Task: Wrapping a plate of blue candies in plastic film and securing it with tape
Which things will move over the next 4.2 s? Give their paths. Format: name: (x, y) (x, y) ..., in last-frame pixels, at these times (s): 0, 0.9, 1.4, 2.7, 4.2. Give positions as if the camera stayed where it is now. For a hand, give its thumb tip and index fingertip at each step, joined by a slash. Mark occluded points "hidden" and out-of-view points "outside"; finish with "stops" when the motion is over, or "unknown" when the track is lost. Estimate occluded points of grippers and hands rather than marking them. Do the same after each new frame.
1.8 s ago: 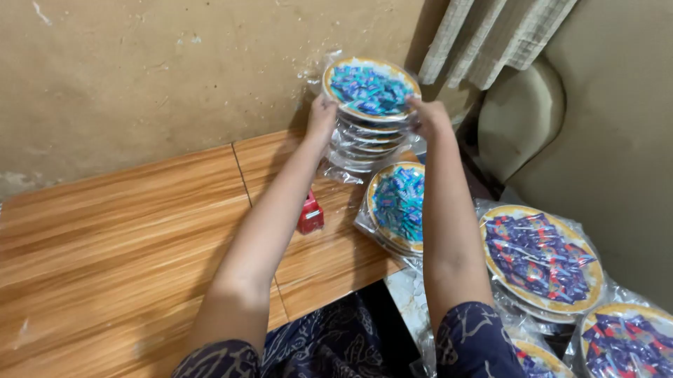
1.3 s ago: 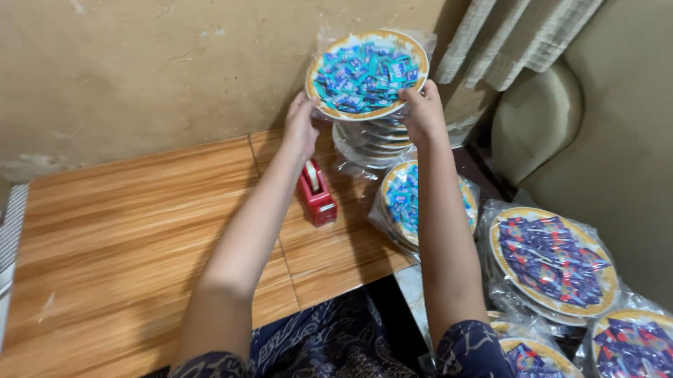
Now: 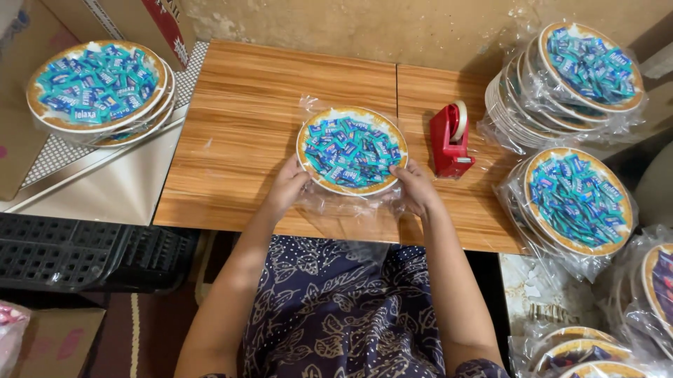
plate of blue candies in clear plastic bag: (352, 151) (350, 140) stops
left hand: (310, 174)/(312, 157) (305, 164)/(292, 144) (307, 183)/(311, 172) (299, 238)/(303, 223) (297, 192)/(297, 176)
right hand: (389, 165)/(392, 162) (406, 163)/(410, 155) (401, 194)/(400, 183) (400, 230)/(395, 219) (410, 193)/(410, 183)

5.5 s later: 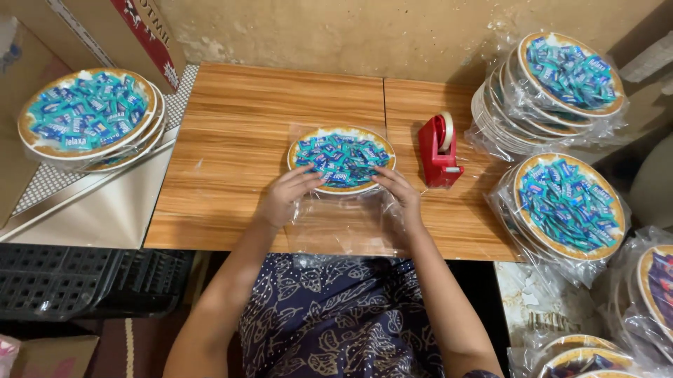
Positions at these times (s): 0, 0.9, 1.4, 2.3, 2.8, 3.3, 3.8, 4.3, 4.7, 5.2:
plate of blue candies in clear plastic bag: (341, 161) (341, 192) (340, 196) (338, 203) (338, 199) (338, 206) (340, 200) stops
left hand: (313, 189)/(325, 183) (311, 140)/(313, 143) (308, 151)/(309, 155) (302, 122)/(293, 117) (294, 123)/(285, 109) (283, 136)/(274, 122) (288, 177)/(288, 176) (290, 166)/(288, 164) (290, 177)/(287, 167) (294, 177)/(297, 171)
right hand: (375, 188)/(370, 178) (370, 146)/(365, 148) (362, 155)/(365, 157) (373, 128)/(383, 119) (321, 139)/(311, 137) (309, 112)/(301, 97) (310, 99)/(312, 98) (337, 105)/(332, 95) (329, 111)/(327, 107) (327, 79)/(330, 96)

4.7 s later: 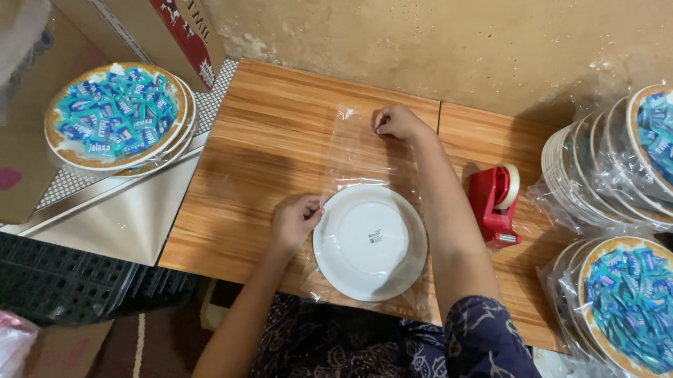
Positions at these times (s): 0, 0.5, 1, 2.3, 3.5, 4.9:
left hand: (321, 212)/(320, 199) (325, 215)/(330, 208) (327, 214)/(331, 207) (388, 181)/(394, 179) (384, 151)/(381, 152) (377, 132)/(374, 117)
right hand: (375, 131)/(372, 126) (380, 103)/(379, 118) (345, 143)/(342, 124) (421, 192)/(427, 177) (404, 201)/(403, 192) (396, 214)/(391, 195)

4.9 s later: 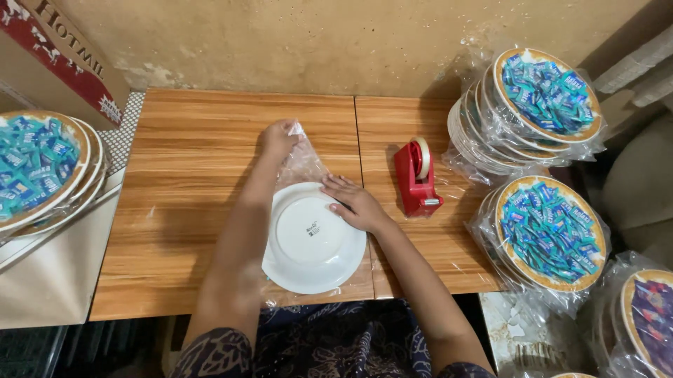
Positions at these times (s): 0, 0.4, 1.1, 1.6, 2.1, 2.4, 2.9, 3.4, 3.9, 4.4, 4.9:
left hand: (300, 136)/(295, 122) (302, 177)/(299, 172) (300, 178)/(301, 168) (302, 181)/(307, 177) (300, 177)/(301, 167) (291, 163)/(280, 158) (289, 164)/(287, 153) (292, 164)/(293, 160) (298, 149)/(294, 138) (297, 151)/(296, 146) (293, 153)/(297, 148)
right hand: (328, 206)/(320, 190) (349, 183)/(332, 181) (319, 176)/(322, 181) (307, 153)/(300, 146) (290, 143)/(286, 142) (295, 145)/(289, 139) (299, 140)/(298, 133) (299, 123)/(300, 115) (302, 126)/(305, 114) (303, 145)/(299, 138) (309, 145)/(302, 140)

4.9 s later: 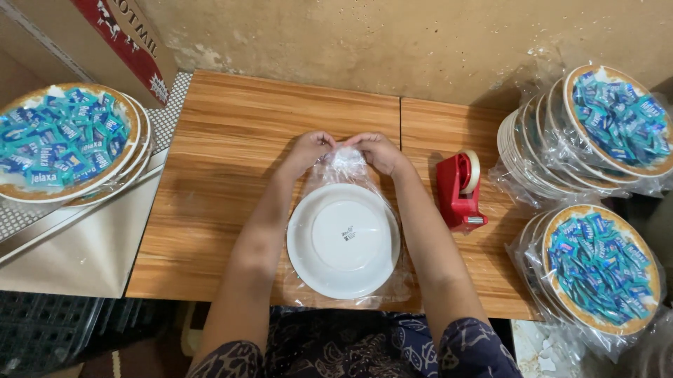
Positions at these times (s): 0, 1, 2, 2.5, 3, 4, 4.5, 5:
left hand: (333, 151)/(337, 146) (335, 152)/(335, 145) (330, 157)/(336, 152) (325, 158)/(328, 156) (325, 158)/(328, 154) (325, 172)/(319, 171) (324, 167)/(325, 158) (326, 177)/(326, 161)
right hand: (351, 145)/(344, 139) (345, 154)/(344, 143) (343, 156)/(341, 145) (343, 157)/(342, 149) (348, 161)/(345, 154) (351, 169)/(348, 167) (347, 166)/(347, 160) (352, 170)/(351, 165)

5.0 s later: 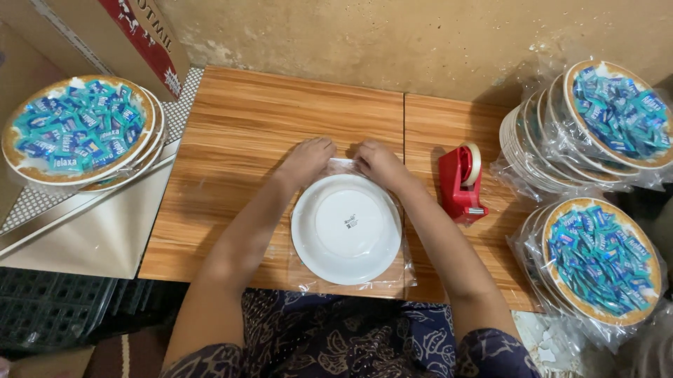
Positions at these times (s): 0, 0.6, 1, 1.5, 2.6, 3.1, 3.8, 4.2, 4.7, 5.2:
left hand: (331, 172)/(331, 156) (332, 172)/(326, 166) (333, 170)/(332, 159) (341, 170)/(335, 160) (334, 173)/(334, 171) (350, 181)/(348, 175) (358, 193)/(353, 182) (359, 194)/(356, 187) (356, 190)/(350, 181) (356, 189)/(354, 183)
right hand: (357, 165)/(356, 160) (354, 168)/(354, 165) (354, 166)/(354, 159) (356, 168)/(361, 169) (364, 177)/(360, 170) (360, 176)/(359, 175) (367, 180)/(373, 182) (369, 182)/(369, 180) (357, 164)/(368, 177) (358, 176)/(358, 175)

